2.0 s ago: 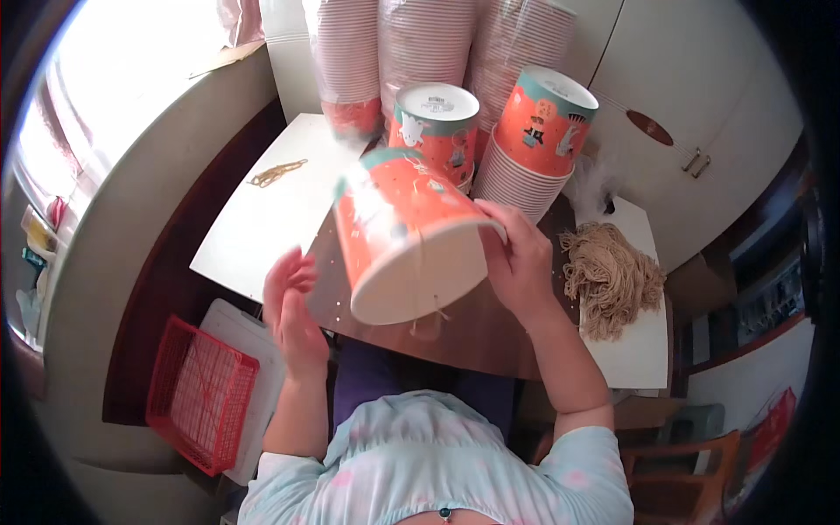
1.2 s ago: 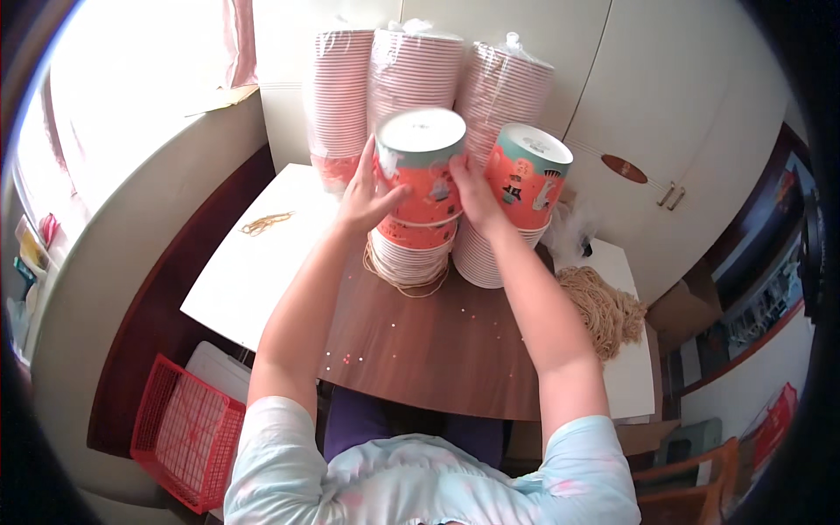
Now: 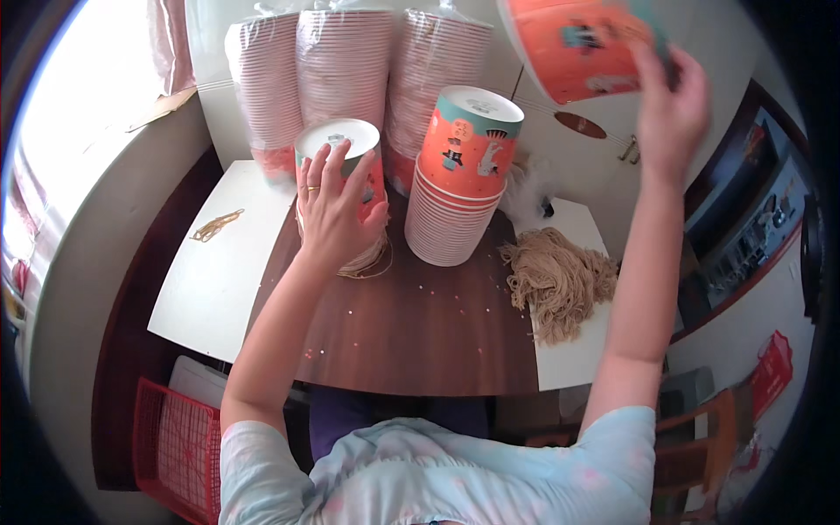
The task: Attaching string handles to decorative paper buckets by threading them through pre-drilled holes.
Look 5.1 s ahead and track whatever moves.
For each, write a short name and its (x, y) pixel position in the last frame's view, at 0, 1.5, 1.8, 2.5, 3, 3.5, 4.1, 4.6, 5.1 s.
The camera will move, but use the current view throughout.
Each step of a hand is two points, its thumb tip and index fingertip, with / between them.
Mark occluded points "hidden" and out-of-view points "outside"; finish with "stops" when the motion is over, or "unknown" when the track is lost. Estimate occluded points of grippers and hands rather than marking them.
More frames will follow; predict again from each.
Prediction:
orange and teal paper bucket: (584, 42) (419, 330) (419, 330) (419, 330) (419, 330) (419, 330) (411, 388) (420, 356) (420, 350)
length of tan twine: hidden (518, 192) (500, 244) (430, 328) (419, 329) (419, 375) (454, 350) (482, 328) (442, 389)
left hand: (378, 206)/(374, 157) (454, 289)/(454, 248) (449, 316)/(457, 324) (417, 343)/(418, 357) (406, 335)/(418, 339) (412, 383)/(410, 380) (372, 366)/(391, 339) (397, 307)/(411, 285) (426, 409)/(432, 403)
right hand: (638, 55)/(650, 55) (535, 187)/(526, 190) (511, 239)/(509, 243) (422, 344)/(414, 317) (430, 332)/(427, 324) (419, 390)/(396, 345) (419, 365)/(420, 358) (469, 302)/(467, 309) (451, 392)/(447, 385)

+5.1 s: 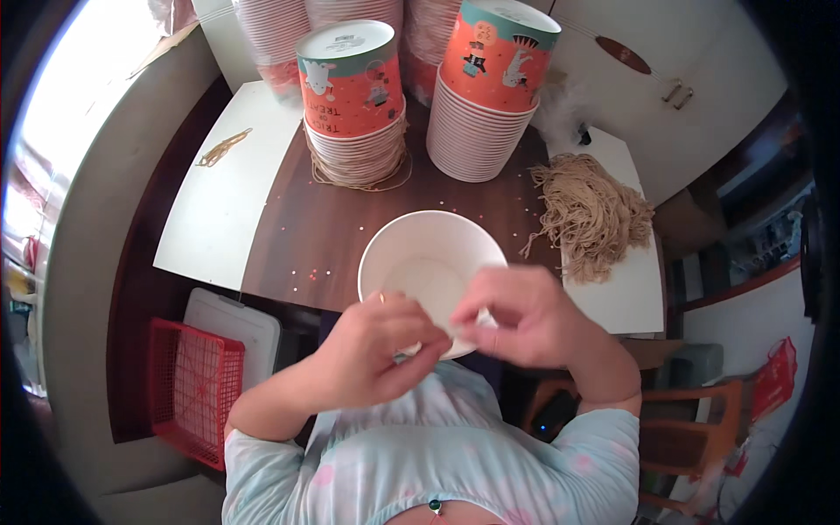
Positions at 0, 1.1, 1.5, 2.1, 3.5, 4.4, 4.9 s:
orange and teal paper bucket: (433, 280) (431, 231) (426, 237) (438, 260) (449, 232) (415, 219) (411, 225)
length of tan twine: (457, 329) (490, 312) (493, 307) (498, 254) (397, 284) (410, 289) (405, 293)
left hand: (435, 353)/(443, 346) (351, 233)/(360, 214) (356, 249)/(354, 220) (357, 268)/(369, 250) (376, 302)/(376, 302) (401, 318)/(407, 293) (393, 307)/(394, 288)
right hand: (466, 335)/(463, 325) (492, 230)/(502, 232) (504, 238)/(506, 233) (393, 256)/(391, 253) (438, 309)/(444, 283) (421, 359)/(410, 354) (423, 298)/(417, 285)

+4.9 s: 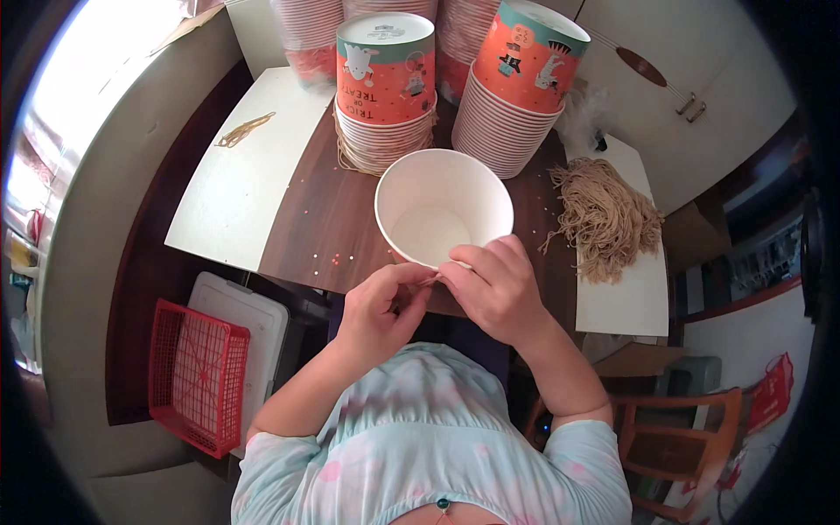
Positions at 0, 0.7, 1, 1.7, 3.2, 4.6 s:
orange and teal paper bucket: (444, 211) (402, 205) (394, 205) (396, 206) (400, 221) (470, 221)
length of tan twine: (434, 277) (405, 278) (406, 275) (408, 279) (428, 306) (440, 271)
left hand: (421, 291)/(423, 272) (408, 285)/(392, 276) (400, 281)/(382, 277) (402, 289)/(400, 284) (393, 337)/(394, 337) (449, 222)/(440, 247)
right hand: (452, 282)/(448, 269) (421, 289)/(408, 279) (424, 273)/(407, 268) (427, 273)/(406, 270) (453, 269)/(456, 262) (429, 250)/(409, 189)

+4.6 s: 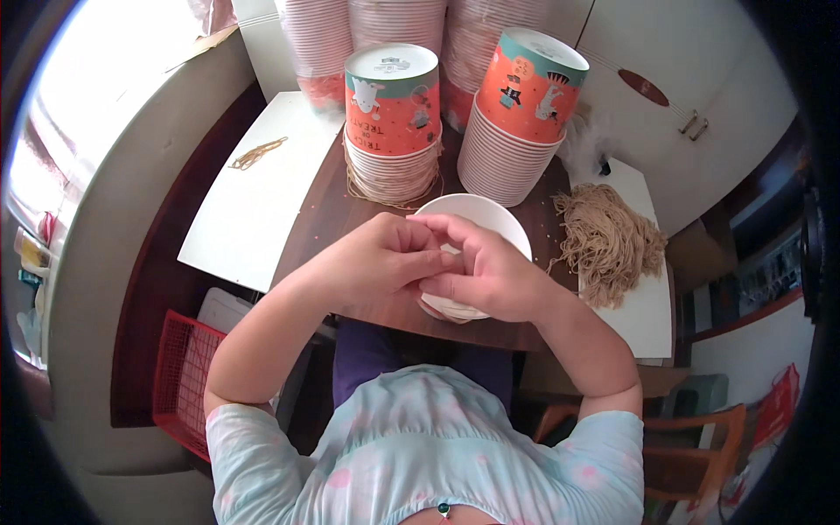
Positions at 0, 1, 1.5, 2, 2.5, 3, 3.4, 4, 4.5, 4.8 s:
orange and teal paper bucket: (469, 253) (451, 266) (455, 269) (445, 287) (447, 299) (479, 275) (478, 277) (484, 274) stops
length of tan twine: (440, 301) (494, 286) (501, 299) (487, 308) (485, 306) (463, 292) (550, 269) (550, 272) (475, 328) (435, 278)
left hand: (448, 255)/(440, 277) (390, 221)/(407, 201) (419, 201)/(426, 183) (428, 214)/(415, 214) (417, 241)/(426, 231) (417, 268)/(426, 252) (405, 273)/(411, 258) (421, 287)/(420, 265) (418, 288)/(421, 281) (420, 284)/(423, 277)
right hand: (429, 282)/(412, 223) (506, 230)/(508, 227) (520, 238)/(520, 234) (501, 253)/(504, 249) (494, 255)/(493, 250) (451, 263)/(447, 262) (430, 268)/(427, 271) (445, 278)/(440, 275) (433, 284)/(431, 292) (435, 279)/(432, 281)

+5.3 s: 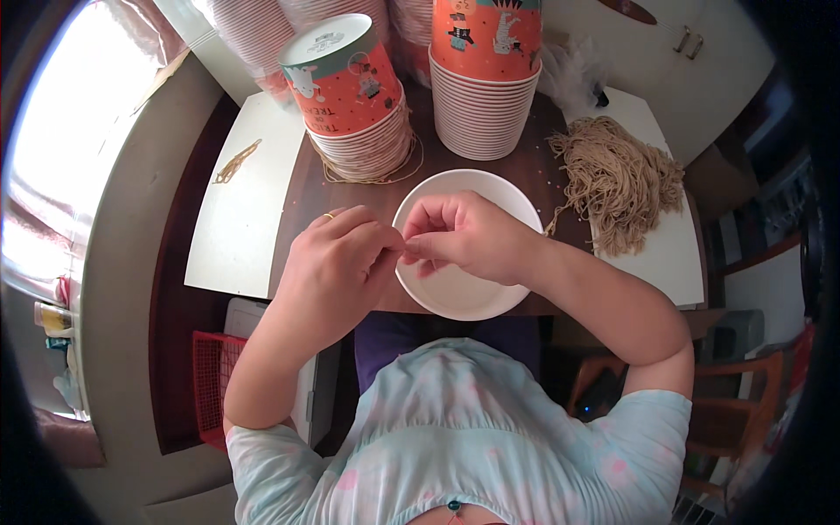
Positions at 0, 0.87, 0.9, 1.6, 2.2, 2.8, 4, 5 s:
orange and teal paper bucket: (467, 244) (467, 244) (467, 244) (461, 224) (444, 228) (451, 232) (378, 227) (384, 223)
length of tan twine: (404, 247) (409, 245) (409, 245) (486, 235) (475, 233) (425, 257) (385, 259) (398, 260)
left hand: (392, 257)/(392, 250) (379, 252)/(385, 239) (380, 253)/(386, 239) (404, 271)/(397, 268) (397, 267)/(411, 267) (405, 289)/(409, 285) (402, 300)/(400, 299) (398, 301)/(397, 295)
right hand: (408, 250)/(405, 250) (415, 244)/(415, 244) (415, 244)/(415, 245) (430, 281)/(419, 244) (457, 295)/(461, 278) (441, 294)/(441, 284) (428, 291)/(413, 289) (435, 280)/(421, 278)

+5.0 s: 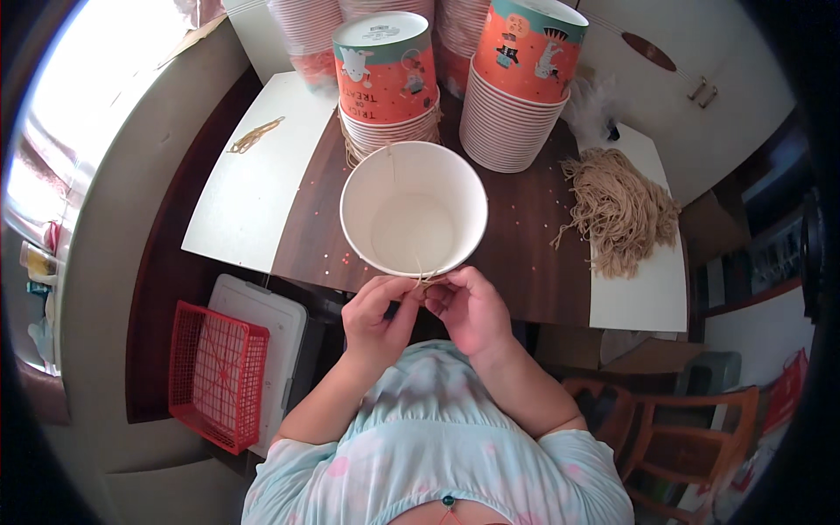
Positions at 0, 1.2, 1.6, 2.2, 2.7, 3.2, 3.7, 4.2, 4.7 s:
orange and teal paper bucket: (413, 210) (456, 200) (473, 214) (457, 225) (432, 228) (329, 12) (392, 70) stops
orange and teal paper bucket: (529, 47) (529, 47) (529, 47) (529, 47) (529, 47) (529, 47) (529, 47) (524, 43) (662, 9)
length of tan twine: (417, 249) (466, 238) (487, 222) (442, 217) (428, 230) hidden hidden hidden hidden
left hand: (413, 289)/(413, 283) (463, 250)/(458, 248) (493, 267)/(490, 265) (438, 244)/(446, 249) (399, 325)/(406, 304) (303, 82)/(249, 22) (377, 100)/(344, 64) (517, 120)/(472, 61) (502, 95)/(475, 65)
right hand: (448, 274)/(435, 270) (478, 279)/(491, 259) (473, 269)/(484, 258) (473, 284)/(482, 278) (475, 183)/(471, 167) (418, 14)/outside (413, 98)/(439, 64) (530, 36)/(546, 15) (751, 77)/(743, 73)

